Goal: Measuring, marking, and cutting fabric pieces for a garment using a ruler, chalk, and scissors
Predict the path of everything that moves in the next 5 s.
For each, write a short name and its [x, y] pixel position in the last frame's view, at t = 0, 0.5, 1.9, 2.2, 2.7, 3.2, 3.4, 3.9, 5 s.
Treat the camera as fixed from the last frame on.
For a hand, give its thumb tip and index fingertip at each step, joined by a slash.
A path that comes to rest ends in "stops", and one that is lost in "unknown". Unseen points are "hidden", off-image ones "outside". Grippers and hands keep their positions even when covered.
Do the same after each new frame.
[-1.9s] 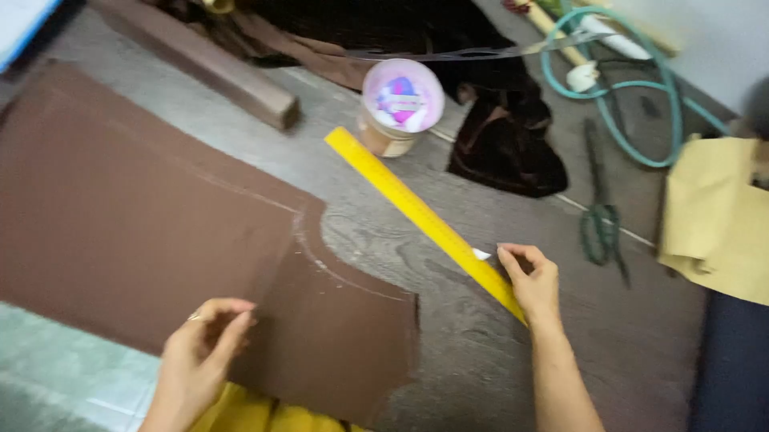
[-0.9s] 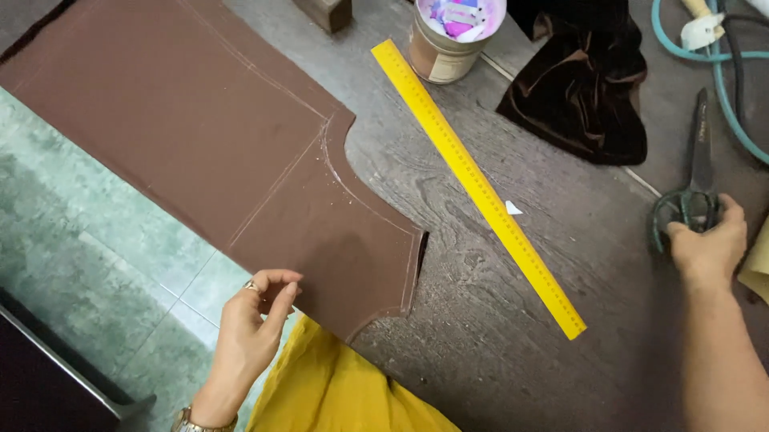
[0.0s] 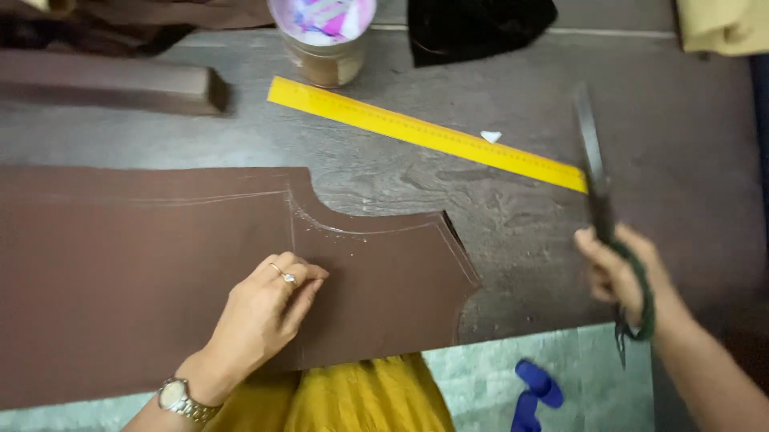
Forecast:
green-handled tailor's scissors: [603, 222] [567, 392] outside outside outside outside outside outside outside
left hand: [316, 283]/[322, 280] [430, 304]/[455, 288] [422, 307]/[457, 291] stops
right hand: [578, 238]/[590, 243] [558, 401]/[544, 419] outside outside outside outside outside outside outside

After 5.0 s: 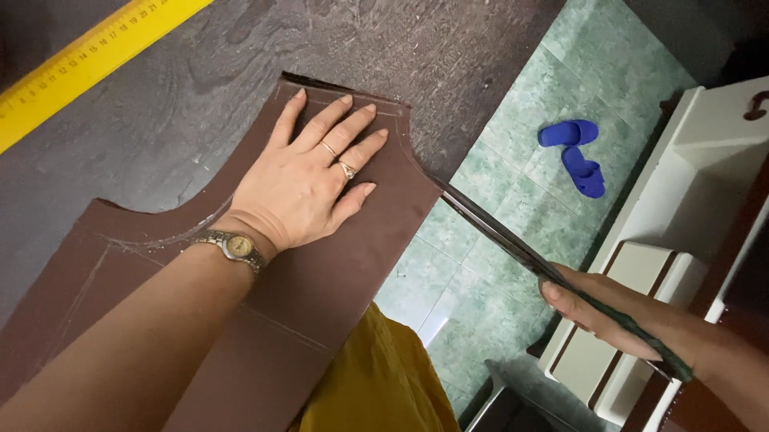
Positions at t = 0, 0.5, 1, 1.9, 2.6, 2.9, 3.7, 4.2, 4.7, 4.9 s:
green-handled tailor's scissors: [547, 271] [546, 268] [544, 269] [539, 276] [525, 269] [523, 269] [523, 275] [507, 265] stops
right hand: [542, 289]/[563, 311] [539, 291]/[551, 309] [538, 289]/[564, 310] [532, 297]/[542, 315] [519, 284]/[530, 312] [517, 285]/[536, 310] [506, 284]/[532, 316] [497, 277]/[521, 304] [496, 276]/[529, 313] [495, 282]/[519, 308]

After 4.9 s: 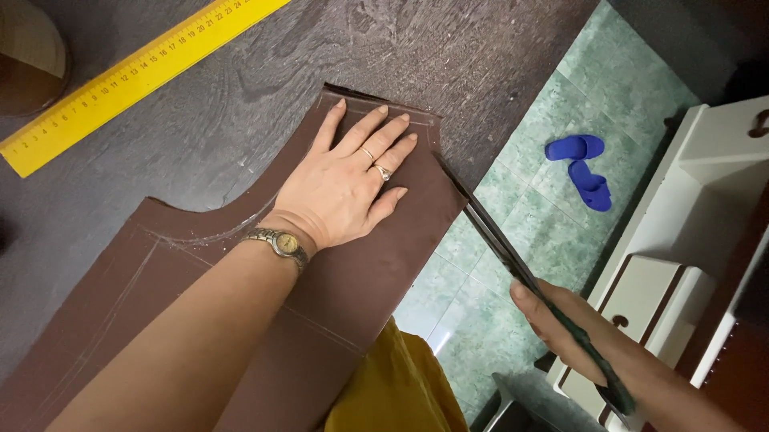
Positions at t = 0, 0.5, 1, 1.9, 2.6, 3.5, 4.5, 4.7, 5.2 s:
green-handled tailor's scissors: [524, 276] [518, 279] [495, 271] [483, 271] [480, 279] [462, 259] [439, 256] [440, 256] [433, 252]
right hand: [513, 288]/[536, 314] [506, 289]/[541, 325] [481, 275]/[497, 322] [474, 277]/[474, 319] [462, 283]/[483, 320] [452, 258]/[457, 312] [427, 257]/[424, 311] [429, 254]/[423, 308] [421, 244]/[417, 298]

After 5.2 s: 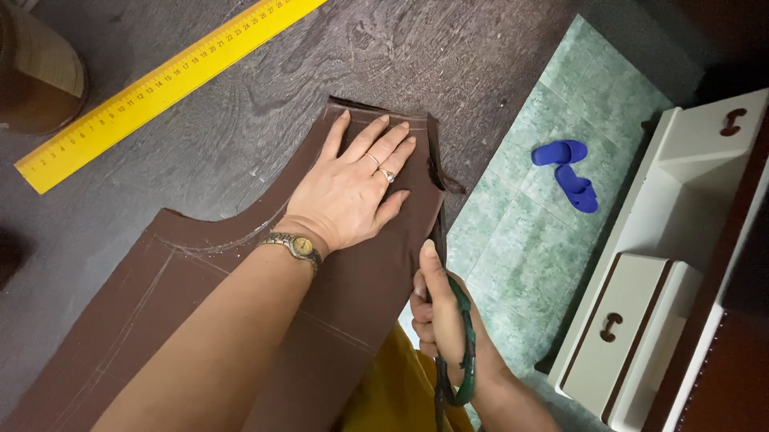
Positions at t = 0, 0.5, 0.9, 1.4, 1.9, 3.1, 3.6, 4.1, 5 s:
green-handled tailor's scissors: [440, 248] [483, 230] [528, 153] [573, 126] [599, 147] [544, 143] stops
curled brown fabric scrap: [442, 172] [442, 172] [442, 172] [486, 124] [447, 39] stops
left hand: [407, 194]/[414, 140] [406, 192]/[411, 139] [407, 189]/[409, 137] [461, 140]/[469, 123] [389, 121]/[383, 77] [386, 160]/[373, 113] stops
right hand: [428, 241]/[427, 293] [491, 238]/[484, 286] [529, 154]/[536, 200] [577, 138]/[582, 172] [626, 153]/[611, 188] [549, 160]/[573, 173] [551, 157]/[577, 166] [549, 164]/[579, 162] [565, 168]/[580, 178]

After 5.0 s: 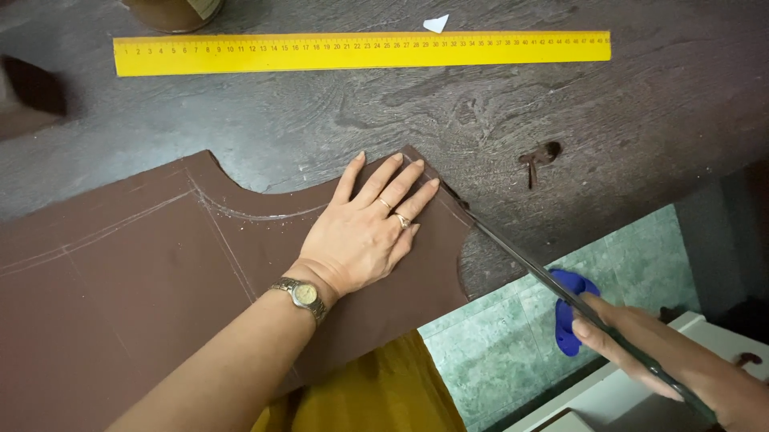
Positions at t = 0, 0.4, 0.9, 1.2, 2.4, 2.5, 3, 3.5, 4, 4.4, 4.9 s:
green-handled tailor's scissors: [570, 296] [568, 290] [598, 319] [577, 285] [571, 290] [575, 291] [572, 291] [558, 278] [551, 280] stops
left hand: [415, 229]/[436, 183] [417, 228]/[436, 182] [417, 230]/[438, 184] [416, 232]/[437, 185] [411, 227]/[443, 189] [412, 229]/[443, 194] [427, 233]/[466, 199] [402, 219]/[433, 172] [401, 220]/[413, 180] [404, 223]/[414, 178] [405, 226]/[415, 178]
right hand: [569, 328]/[577, 344] [546, 288]/[538, 298] [596, 350]/[607, 357] [573, 322]/[607, 310] [611, 337]/[555, 287] [531, 295]/[517, 265] [562, 318]/[568, 306] [570, 311]/[584, 312] [542, 308]/[549, 315] [543, 304]/[562, 321] [543, 304]/[558, 324]

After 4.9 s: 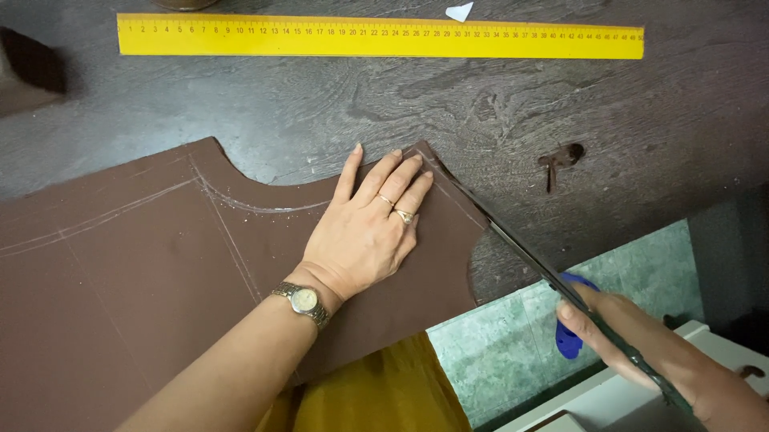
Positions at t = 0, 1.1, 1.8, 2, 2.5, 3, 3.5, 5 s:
green-handled tailor's scissors: [560, 283] [553, 277] [551, 278] [549, 277] [542, 270] [536, 265] [527, 256] [576, 108]
left hand: [419, 222]/[431, 173] [419, 223]/[428, 171] [420, 222]/[426, 177] [421, 220]/[424, 177] [416, 212]/[412, 191] [415, 212]/[410, 196] [416, 212]/[409, 196] [452, 253]/[449, 205]
right hand: [555, 309]/[569, 329] [541, 297]/[566, 320] [541, 297]/[562, 320] [538, 295]/[570, 318] [527, 289]/[553, 312] [522, 284]/[554, 309] [506, 272]/[535, 295] [627, 110]/[576, 102]

